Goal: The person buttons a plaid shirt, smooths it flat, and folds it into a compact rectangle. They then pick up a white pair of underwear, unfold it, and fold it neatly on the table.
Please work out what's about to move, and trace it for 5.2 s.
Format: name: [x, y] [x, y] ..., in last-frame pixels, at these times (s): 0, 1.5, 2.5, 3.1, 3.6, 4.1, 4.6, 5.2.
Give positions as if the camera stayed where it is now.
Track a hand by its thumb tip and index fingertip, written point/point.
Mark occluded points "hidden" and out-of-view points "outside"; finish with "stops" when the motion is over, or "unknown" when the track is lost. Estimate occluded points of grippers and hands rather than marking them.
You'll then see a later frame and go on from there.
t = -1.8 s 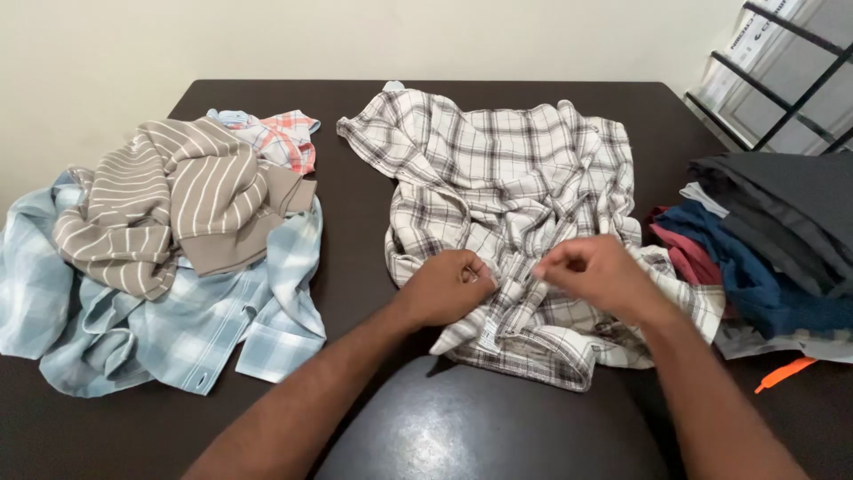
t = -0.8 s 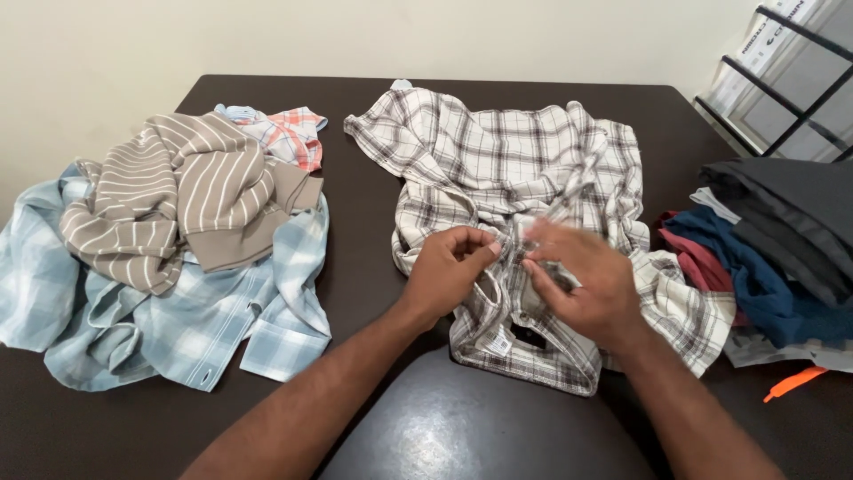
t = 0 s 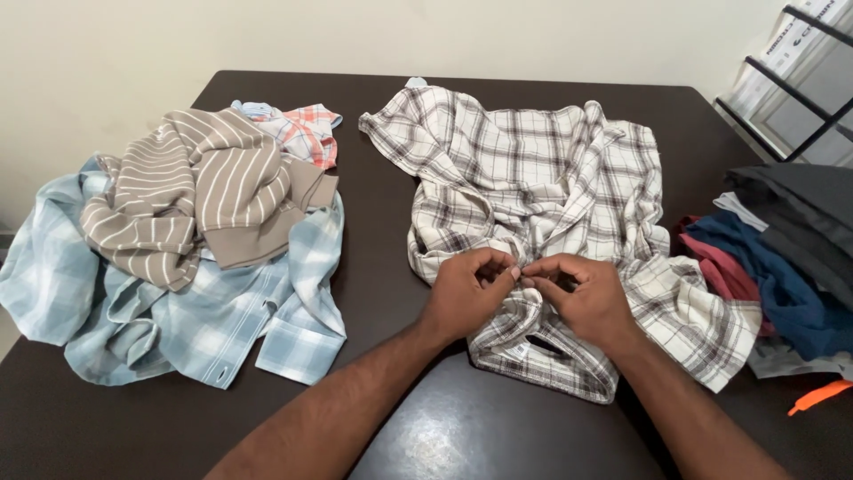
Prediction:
left hand: [515, 274]/[514, 267] [517, 284]/[512, 278] [503, 284]/[505, 273] [514, 264]/[509, 253] [510, 265]/[510, 235] [505, 281]/[509, 229] [522, 261]/[522, 257] [518, 269]/[515, 254]
right hand: [529, 284]/[526, 274] [520, 286]/[522, 280] [561, 267]/[555, 260] [533, 273]/[539, 273] [552, 264]/[560, 264] [545, 261]/[546, 255] [536, 276]/[531, 263] [534, 274]/[533, 262]

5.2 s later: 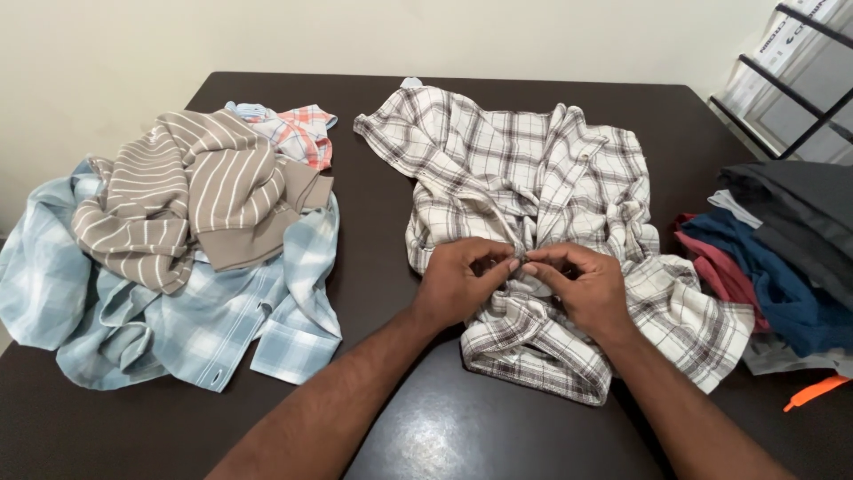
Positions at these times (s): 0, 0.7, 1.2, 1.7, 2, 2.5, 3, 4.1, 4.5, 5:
left hand: [513, 267]/[510, 252] [511, 292]/[510, 279] [515, 289]/[510, 276] [507, 275]/[514, 274] [510, 284]/[510, 281] [496, 253]/[477, 269] [473, 219]/[470, 221] [510, 237]/[501, 232] [505, 237]/[497, 237] [513, 242]/[504, 240]
right hand: [530, 272]/[528, 259] [522, 297]/[513, 271] [523, 288]/[526, 283] [523, 282]/[522, 279] [522, 284]/[517, 278] [539, 273]/[520, 261] [532, 254]/[531, 248] [518, 242]/[525, 222] [514, 245]/[535, 231] [522, 242]/[524, 227]

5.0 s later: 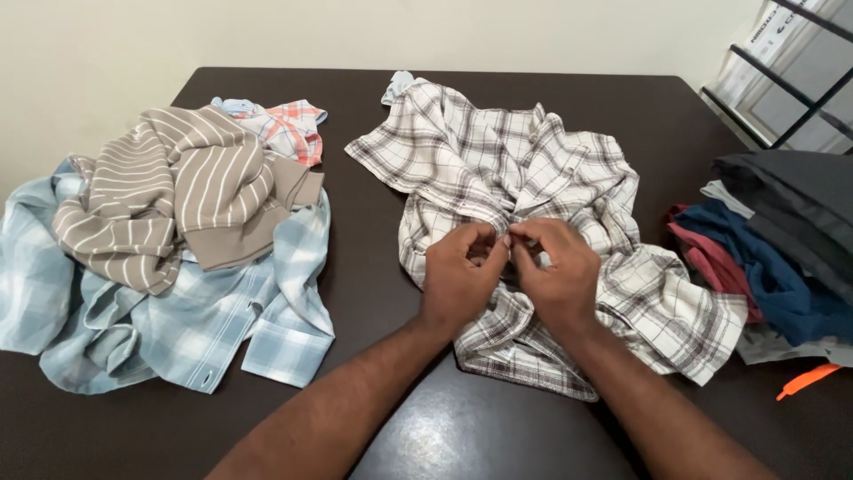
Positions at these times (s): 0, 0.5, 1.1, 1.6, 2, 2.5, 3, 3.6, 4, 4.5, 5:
white and brown plaid shirt: [524, 219] [528, 221] [526, 220] [526, 226] [525, 226] [524, 230] [519, 227] [518, 231] [521, 234] [500, 291] [496, 290]
left hand: [506, 241]/[497, 238] [505, 245]/[499, 239] [505, 257]/[504, 247] [495, 268]/[498, 268] [493, 251]/[497, 261] [487, 227]/[484, 252] [475, 235]/[472, 225] [466, 222]/[461, 220] [466, 254]/[452, 241] [457, 235]/[439, 242] [489, 234]/[482, 235]
right hand: [515, 240]/[517, 225] [517, 243]/[522, 230] [513, 251]/[510, 220] [513, 266]/[505, 258] [512, 261]/[514, 251] [494, 282]/[494, 269] [514, 239]/[519, 231] [496, 256]/[500, 244] [494, 259]/[501, 259] [499, 253]/[505, 258] [514, 230]/[519, 234]

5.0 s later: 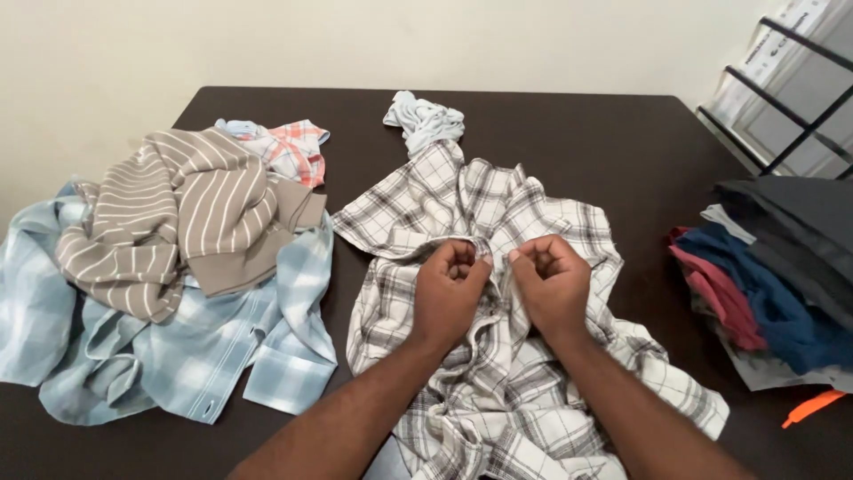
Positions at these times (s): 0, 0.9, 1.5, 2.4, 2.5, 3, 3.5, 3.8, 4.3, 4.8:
left hand: [489, 260]/[481, 260] [491, 265]/[495, 257] [489, 285]/[493, 281] [504, 281]/[482, 279] [491, 280]/[471, 284] [487, 275]/[477, 255] [502, 307]/[483, 284] [490, 253]/[484, 257] [497, 252]/[458, 230] [473, 247]/[469, 230]
right hand: [514, 256]/[520, 259] [508, 258]/[504, 262] [503, 285]/[490, 269] [525, 255]/[529, 248] [522, 267]/[516, 251] [549, 240]/[545, 228] [521, 259]/[513, 223] [532, 250]/[532, 243] [513, 290]/[503, 280] [495, 286]/[497, 276]

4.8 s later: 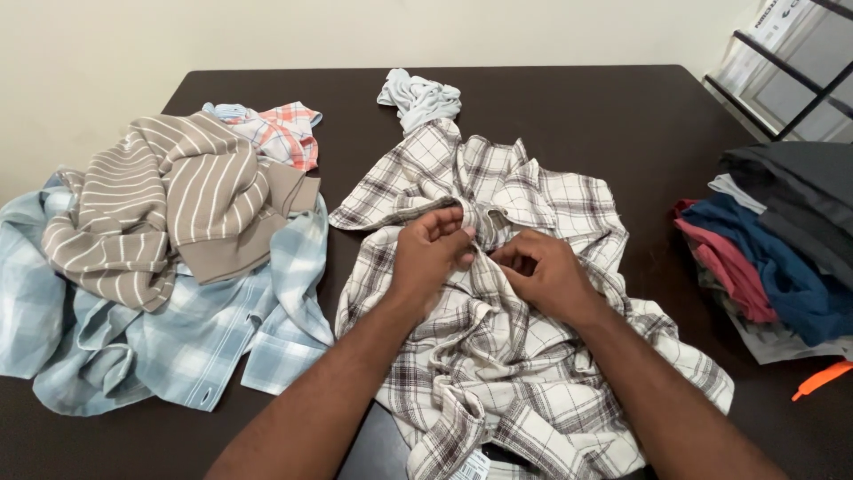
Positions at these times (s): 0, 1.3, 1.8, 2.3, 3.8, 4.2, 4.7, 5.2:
left hand: [470, 231]/[465, 213] [490, 238]/[483, 229] [485, 242]/[479, 228] [488, 243]/[483, 235] [483, 271]/[478, 271] [472, 248]/[478, 255] [472, 238]/[477, 240] [453, 220]/[441, 232]
right hand: [493, 270]/[495, 260] [505, 234]/[509, 230] [495, 242]/[497, 232] [500, 248]/[498, 237] [495, 271]/[484, 245] [487, 262]/[489, 248] [497, 254]/[488, 247] [528, 225]/[522, 218]

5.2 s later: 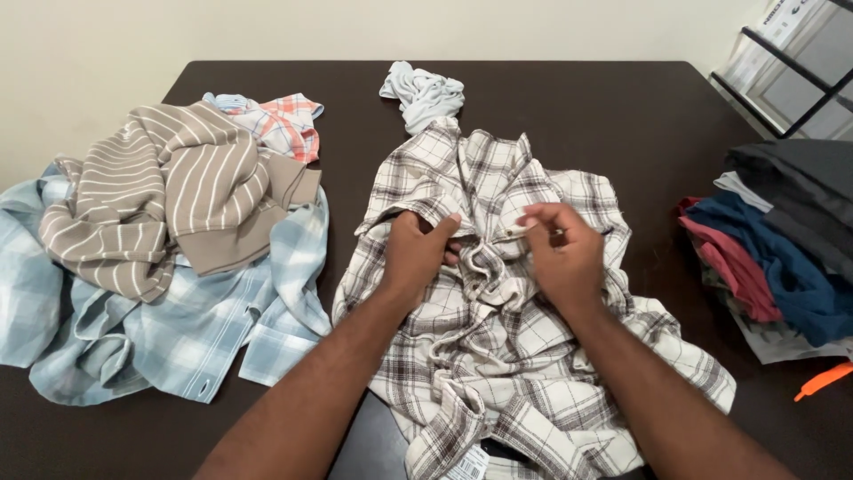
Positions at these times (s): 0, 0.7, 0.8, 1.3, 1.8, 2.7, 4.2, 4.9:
left hand: [456, 216]/[444, 228] [424, 202]/[413, 193] [424, 201]/[414, 191] [421, 195]/[414, 206] [409, 190]/[410, 199] [484, 238]/[483, 233] [481, 253]/[483, 247] [463, 245]/[472, 253]
right hand: [531, 221]/[526, 214] [514, 248]/[517, 236] [516, 235]/[519, 236] [504, 252]/[514, 249] [553, 210]/[563, 215] [501, 242]/[497, 232] [490, 253]/[480, 227] [488, 255]/[494, 250]

